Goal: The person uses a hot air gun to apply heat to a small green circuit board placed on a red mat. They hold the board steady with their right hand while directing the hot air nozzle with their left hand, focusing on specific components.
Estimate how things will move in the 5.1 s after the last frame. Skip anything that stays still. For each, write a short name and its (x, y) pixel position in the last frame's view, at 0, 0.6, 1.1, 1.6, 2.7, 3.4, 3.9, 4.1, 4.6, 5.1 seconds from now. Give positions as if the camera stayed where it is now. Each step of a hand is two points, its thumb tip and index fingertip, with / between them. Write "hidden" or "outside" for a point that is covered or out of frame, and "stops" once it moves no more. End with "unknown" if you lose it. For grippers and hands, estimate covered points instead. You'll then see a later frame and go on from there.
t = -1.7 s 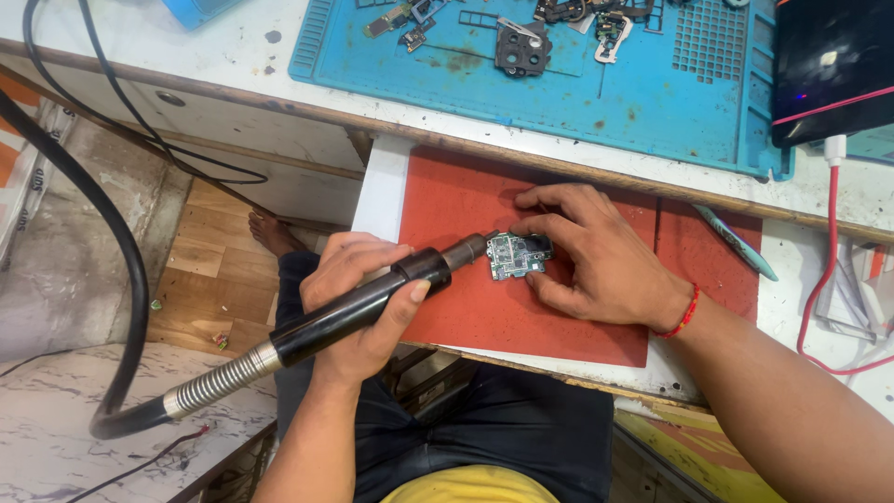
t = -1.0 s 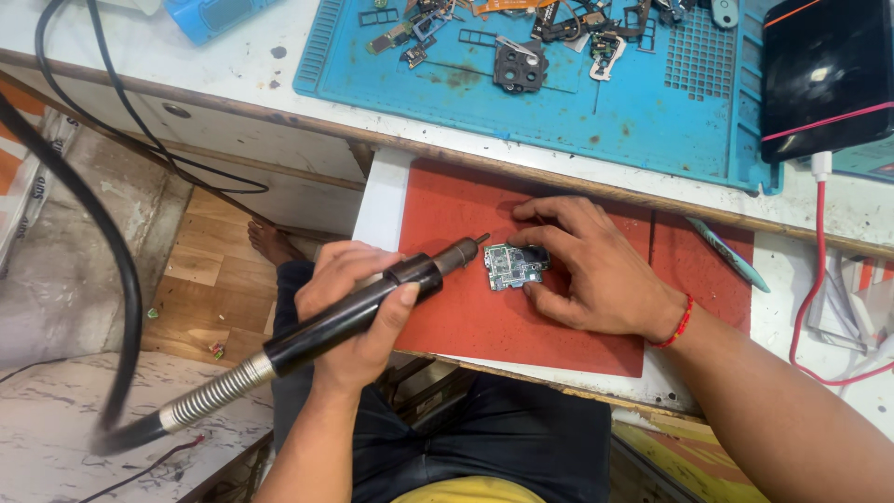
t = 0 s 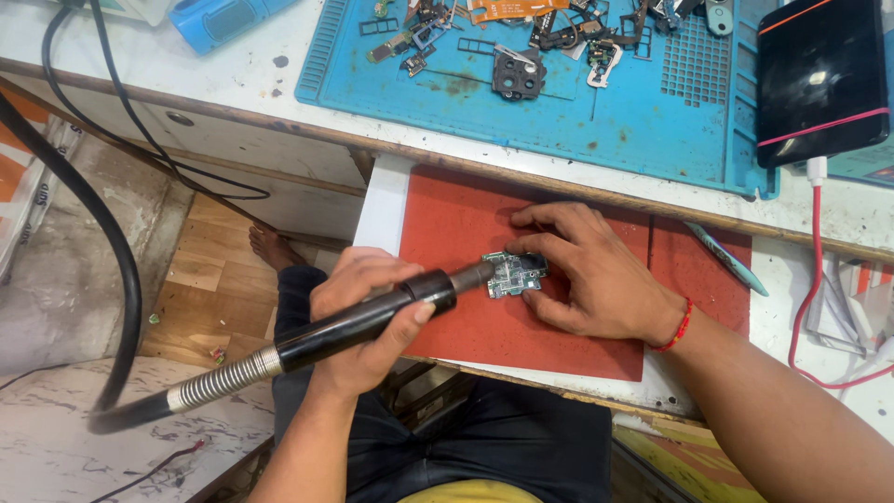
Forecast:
black hot air gun: (356, 324) (358, 321) (370, 325) (372, 324) (383, 333) (386, 333) (374, 333) (383, 339) (381, 342) (364, 343)
left hand: (432, 307)/(417, 275) (434, 299)/(415, 267) (442, 306)/(427, 275) (444, 304)/(427, 275) (458, 309)/(433, 275) (457, 305)/(434, 275) (446, 300)/(424, 271) (454, 312)/(433, 280) (445, 307)/(423, 277) (430, 303)/(410, 278)
right hand: (533, 298)/(513, 244) (543, 293)/(520, 248) (541, 291)/(515, 237) (539, 276)/(521, 238) (539, 279)/(518, 235) (538, 279)/(520, 238) (537, 276)/(523, 233) (538, 276)/(524, 235) (538, 271)/(528, 229) (514, 307)/(539, 256)

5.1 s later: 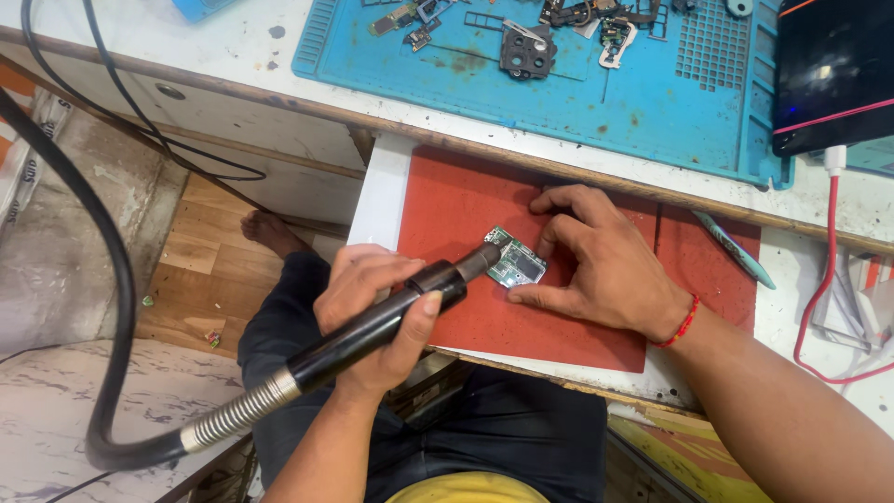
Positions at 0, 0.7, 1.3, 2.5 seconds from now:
black hot air gun: (366, 333) (369, 331) (369, 315) (372, 312)
right hand: (518, 298)/(545, 247) (544, 267)/(521, 224) (545, 258)/(525, 218) (536, 260)/(527, 220)

